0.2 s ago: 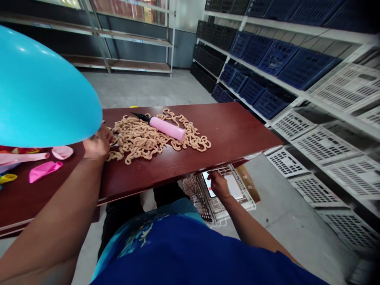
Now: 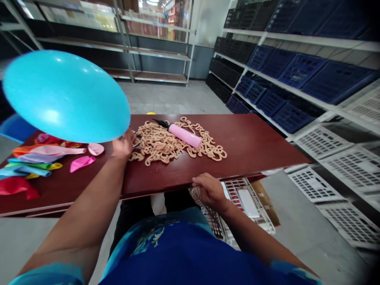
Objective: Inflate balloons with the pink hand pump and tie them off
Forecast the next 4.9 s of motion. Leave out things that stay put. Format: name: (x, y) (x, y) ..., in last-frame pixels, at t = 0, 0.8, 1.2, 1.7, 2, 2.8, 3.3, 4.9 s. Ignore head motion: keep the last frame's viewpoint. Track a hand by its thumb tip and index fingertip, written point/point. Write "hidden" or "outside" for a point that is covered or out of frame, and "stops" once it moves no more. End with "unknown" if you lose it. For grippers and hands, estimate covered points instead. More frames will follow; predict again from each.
light blue balloon: (68, 97) (69, 101) (72, 105) (110, 91) (101, 102) (127, 94) (134, 100) (108, 102)
small tan curved piece: hidden hidden (138, 126) (144, 128) (159, 122) (161, 121) (168, 121) hidden
left hand: (131, 125)/(125, 136) (120, 123)/(117, 135) (120, 122)/(120, 134) (146, 122)/(149, 127) (143, 123)/(149, 132) (164, 120)/(166, 131) (170, 123)/(167, 134) (142, 141)/(133, 146)
right hand: (200, 186)/(191, 181) (143, 144)/(141, 147) (139, 122)/(145, 129) (146, 126)/(151, 129) (159, 114)/(165, 120) (160, 119)/(161, 123) (163, 124)/(168, 124) (140, 135)/(144, 140)

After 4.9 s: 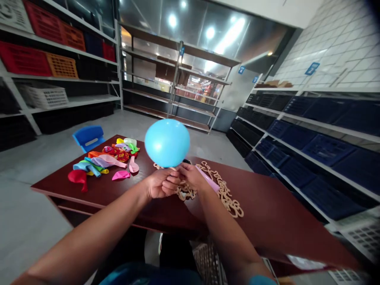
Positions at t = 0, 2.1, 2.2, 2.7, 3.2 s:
left hand: (180, 173)/(172, 175) (177, 164)/(172, 169) stops
right hand: (176, 168)/(176, 172) (178, 163)/(177, 164) stops

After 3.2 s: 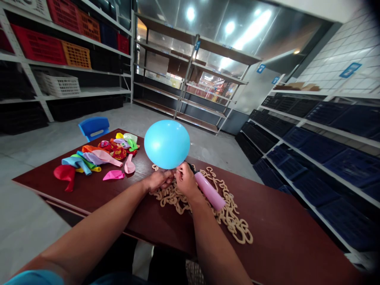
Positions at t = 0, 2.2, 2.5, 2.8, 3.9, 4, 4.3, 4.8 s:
light blue balloon: (167, 144) (169, 150) (156, 151) (159, 149) hidden hidden hidden hidden
pale pink balloon: (129, 165) (129, 165) (129, 165) (129, 165) (159, 165) (161, 165) (184, 171) (186, 166)
left hand: (177, 170)/(170, 177) (179, 181)/(166, 188) (175, 175)/(164, 179) (176, 175)/(168, 181) (155, 161)/(153, 160) (165, 164)/(163, 164) (185, 167)/(183, 168) (188, 156)/(195, 166)
right hand: (179, 172)/(178, 171) (185, 164)/(185, 165) (174, 169)/(174, 170) (172, 168)/(178, 169) (183, 170)/(184, 163) (182, 172)/(184, 161) (191, 169)/(188, 167) (189, 172)/(184, 172)

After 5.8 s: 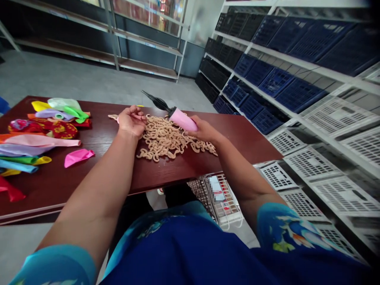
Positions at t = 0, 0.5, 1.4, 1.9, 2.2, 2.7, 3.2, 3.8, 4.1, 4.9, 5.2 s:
pink hand pump: (178, 116) (160, 123) (163, 125) (162, 126) (159, 125) (156, 125) (151, 119) (157, 116) (162, 114) (159, 117) (155, 114)
pale pink balloon: (119, 120) (112, 116) (99, 110) (103, 111) (107, 111) (104, 118) (91, 102) (67, 30) (99, 46) (75, 21) outside
left hand: (136, 107)/(134, 107) (119, 107)/(113, 100) (113, 104)/(106, 97) (123, 104)/(115, 98) (124, 103)/(118, 100) (106, 97)/(120, 112) (97, 76)/(111, 95) (108, 41)/(113, 68) (132, 53)/(134, 77) (124, 45)/(126, 72) (86, 9)/(89, 43)
right hand: (186, 134)/(187, 121) (172, 132)/(169, 117) (175, 133)/(170, 120) (174, 133)/(169, 120) (171, 134)/(168, 119) (166, 134)/(164, 119) (164, 131)/(169, 120) (169, 129)/(171, 121) (169, 129)/(172, 120) (166, 131)/(168, 120) (165, 130)/(167, 119)

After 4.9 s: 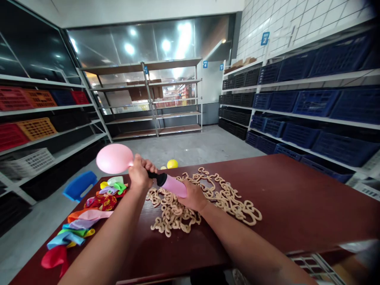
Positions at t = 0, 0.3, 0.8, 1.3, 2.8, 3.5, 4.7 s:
pink hand pump: (170, 184) (166, 183) (169, 185) (168, 182) (172, 182) (176, 179) (176, 179)
pale pink balloon: (115, 158) (89, 154) (89, 157) (81, 145) (104, 156) (69, 156) (113, 161)
left hand: (139, 153)/(140, 166) (123, 147)/(122, 160) (126, 152)/(123, 162) (121, 143)/(119, 155) (141, 155)/(139, 166) (117, 148)/(114, 158) (148, 158)/(147, 168)
right hand: (179, 195)/(181, 183) (177, 195)/(178, 184) (181, 195)/(181, 184) (179, 195)/(180, 184) (182, 192)/(184, 183) (186, 187)/(185, 178) (185, 188)/(185, 178)

